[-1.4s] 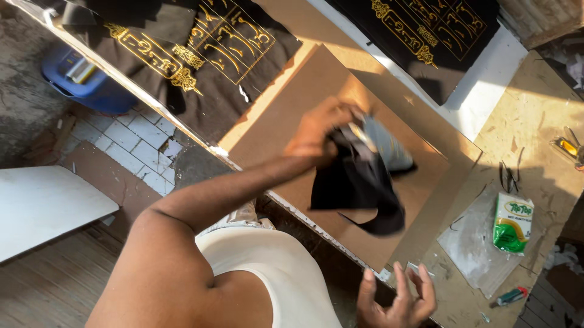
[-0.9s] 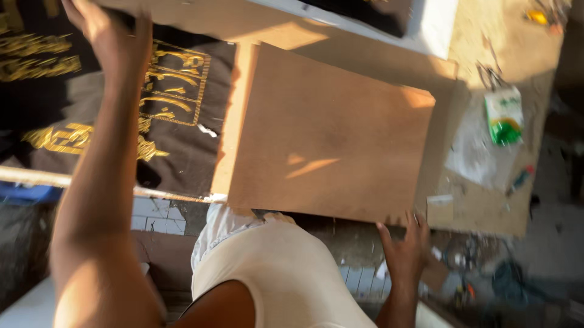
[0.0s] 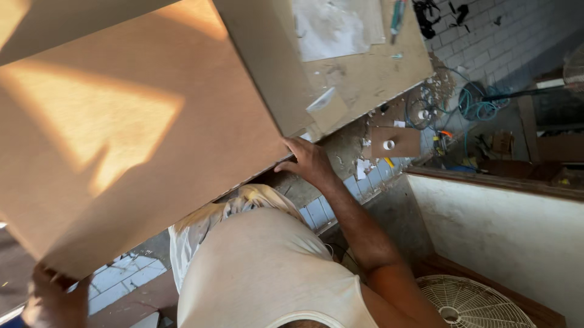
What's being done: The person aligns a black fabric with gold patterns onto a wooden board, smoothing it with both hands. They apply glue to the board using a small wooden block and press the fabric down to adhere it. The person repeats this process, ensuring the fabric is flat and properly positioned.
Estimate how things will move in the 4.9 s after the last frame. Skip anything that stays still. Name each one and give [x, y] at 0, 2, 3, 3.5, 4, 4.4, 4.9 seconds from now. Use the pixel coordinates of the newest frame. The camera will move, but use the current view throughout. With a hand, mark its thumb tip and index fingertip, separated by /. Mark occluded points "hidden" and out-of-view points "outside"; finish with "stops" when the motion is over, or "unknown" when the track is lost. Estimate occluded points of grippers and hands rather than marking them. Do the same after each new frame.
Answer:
brown wooden board: [128, 128] [178, 131] [178, 131] [178, 131] [128, 140] [136, 134] [141, 127]
small square glue spreader: [327, 109] outside outside [342, 36] [303, 129] [223, 168] [234, 152]
left hand: [98, 269]/[53, 266] outside outside unknown
right hand: [281, 165]/[288, 140] outside outside [355, 51]/[347, 36] [310, 144]/[305, 133] [242, 180]/[226, 170] [236, 176]/[231, 176]

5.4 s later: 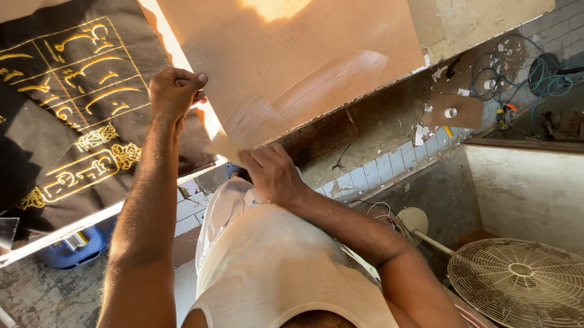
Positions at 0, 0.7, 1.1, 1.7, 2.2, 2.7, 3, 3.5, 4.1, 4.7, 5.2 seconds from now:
brown wooden board: [287, 41] [270, 45] [277, 29] [286, 38] [288, 39] [289, 36] [314, 44] [320, 29] [280, 20] [267, 35] [274, 39]
small square glue spreader: [226, 149] [413, 129] [439, 109] [359, 136] [300, 154] [327, 136] [421, 130] [437, 38] [398, 37] [371, 108] [292, 138]
left hand: [206, 74]/[197, 79] [223, 87]/[225, 81] [346, 128]/[353, 132] [262, 97]/[249, 65] [266, 96]/[248, 62] [266, 94]/[250, 62] [327, 149]/[321, 118] [279, 139]/[247, 102] [255, 145]/[219, 119] [261, 146]/[225, 116] [228, 116]/[197, 109]
right hand: [251, 162]/[245, 152] [417, 141]/[414, 132] [446, 121]/[441, 114] [369, 148]/[364, 138] [317, 169]/[314, 157] [342, 150]/[340, 146] [427, 143]/[424, 135] [445, 44]/[441, 40] [410, 41]/[404, 38] [389, 111]/[381, 102] [318, 136]/[315, 133]

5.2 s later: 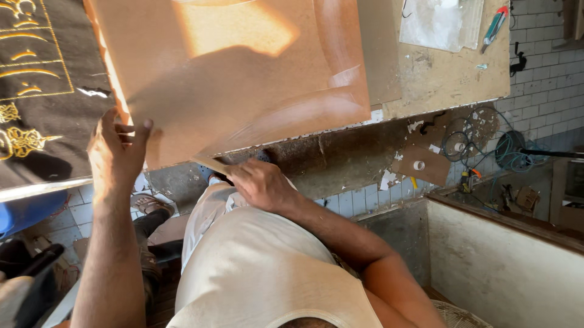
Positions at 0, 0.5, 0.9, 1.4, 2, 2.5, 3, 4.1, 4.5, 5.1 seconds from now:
brown wooden board: [233, 59] [234, 63] [230, 63] [230, 58] [232, 45] [235, 44] [225, 80] [245, 53] [244, 55] [257, 73]
small square glue spreader: [212, 164] [196, 120] [139, 152] [304, 48] [219, 157] [347, 114] [459, 52] [389, 101] [304, 153] [256, 156]
left hand: [149, 126]/[117, 112] [126, 88]/[122, 89] [129, 88]/[124, 90] [131, 87]/[127, 89] [132, 72]/[123, 75] [131, 70]/[116, 75] [142, 114]/[132, 112] [180, 123]/[173, 119] [163, 91]/[166, 94] [176, 91]/[178, 95]
right hand: [242, 168]/[239, 164] [216, 149]/[211, 141] [169, 169]/[160, 161] [284, 68]/[287, 78] [238, 167]/[237, 160] [352, 127]/[351, 124] [458, 61]/[457, 58] [399, 110]/[394, 108] [316, 166]/[310, 155] [271, 168]/[269, 165]

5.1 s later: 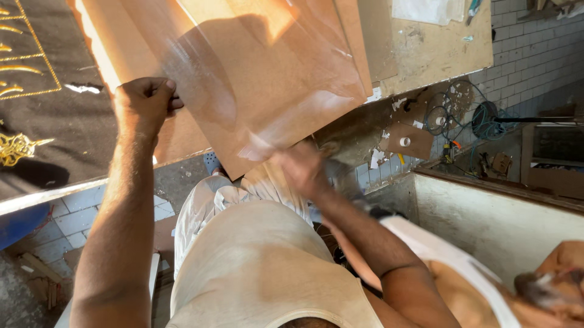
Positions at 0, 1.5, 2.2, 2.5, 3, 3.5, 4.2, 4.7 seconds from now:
brown wooden board: [255, 59] [252, 56] [293, 58] [233, 40] [233, 52] [231, 45] [234, 34] [234, 34]
small square glue spreader: [265, 146] [246, 165] [390, 100] [349, 61] [332, 63] [233, 116] [291, 59] [392, 75]
left hand: [171, 84]/[173, 88] [169, 80]/[170, 86] [224, 165]/[192, 119] [180, 160]/[139, 134] [178, 160]/[138, 139] [182, 160]/[134, 135] [155, 170]/[112, 153] [103, 155]/[102, 157]
right hand: [281, 157]/[278, 154] [270, 174]/[266, 171] [402, 108]/[395, 102] [367, 67]/[360, 62] [329, 91]/[327, 87] [265, 121]/[262, 120] [301, 83]/[301, 75] [397, 73]/[385, 73]

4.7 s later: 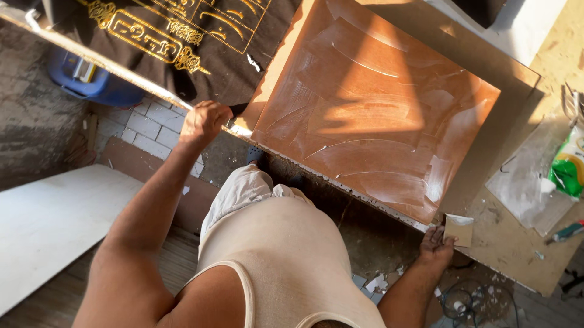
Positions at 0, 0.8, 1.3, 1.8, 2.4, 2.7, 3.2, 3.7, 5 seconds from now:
black fabric with gold calligraphy: [187, 32] outside [169, 49] [189, 119] [324, 212] [345, 203] [380, 131] [373, 115] [379, 111]
left hand: [230, 110]/[229, 111] [174, 63]/[165, 61] [171, 177]/[185, 161] [171, 44]/[170, 38] [224, 144]/[231, 136] [243, 125]/[239, 119] outside outside outside
right hand: [464, 232]/[454, 224] [270, 135]/[263, 118] [256, 43]/[266, 42] [281, 199]/[293, 197] [421, 273]/[429, 276] [456, 269]/[464, 267] [541, 148]/[540, 150] [505, 95]/[509, 95] [503, 98]/[500, 106]

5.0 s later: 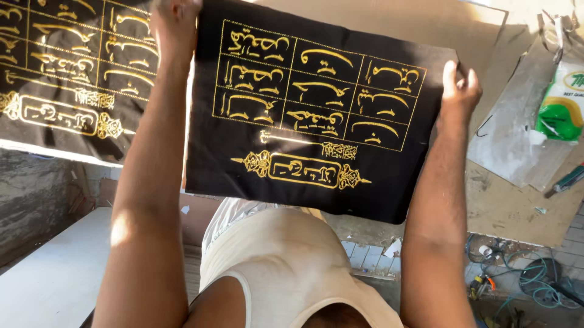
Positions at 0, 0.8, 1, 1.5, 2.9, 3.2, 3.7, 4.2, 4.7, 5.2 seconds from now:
left hand: outside [187, 157]/[180, 151] [187, 155]/[176, 146] [269, 117]/[227, 68] [271, 75]/[230, 12] [271, 67]/[229, 12] [259, 52]/[229, 11] [265, 56]/[230, 10] [269, 58]/[231, 14] [303, 100]/[283, 62]
right hand: [450, 61]/[452, 70] [414, 164]/[410, 160] [423, 166]/[422, 162] [377, 134]/[415, 111] [391, 84]/[436, 58] [396, 66]/[449, 58] [315, 67]/[337, 21] [425, 64]/[470, 43] [291, 153]/[327, 115] [415, 183]/[416, 182]

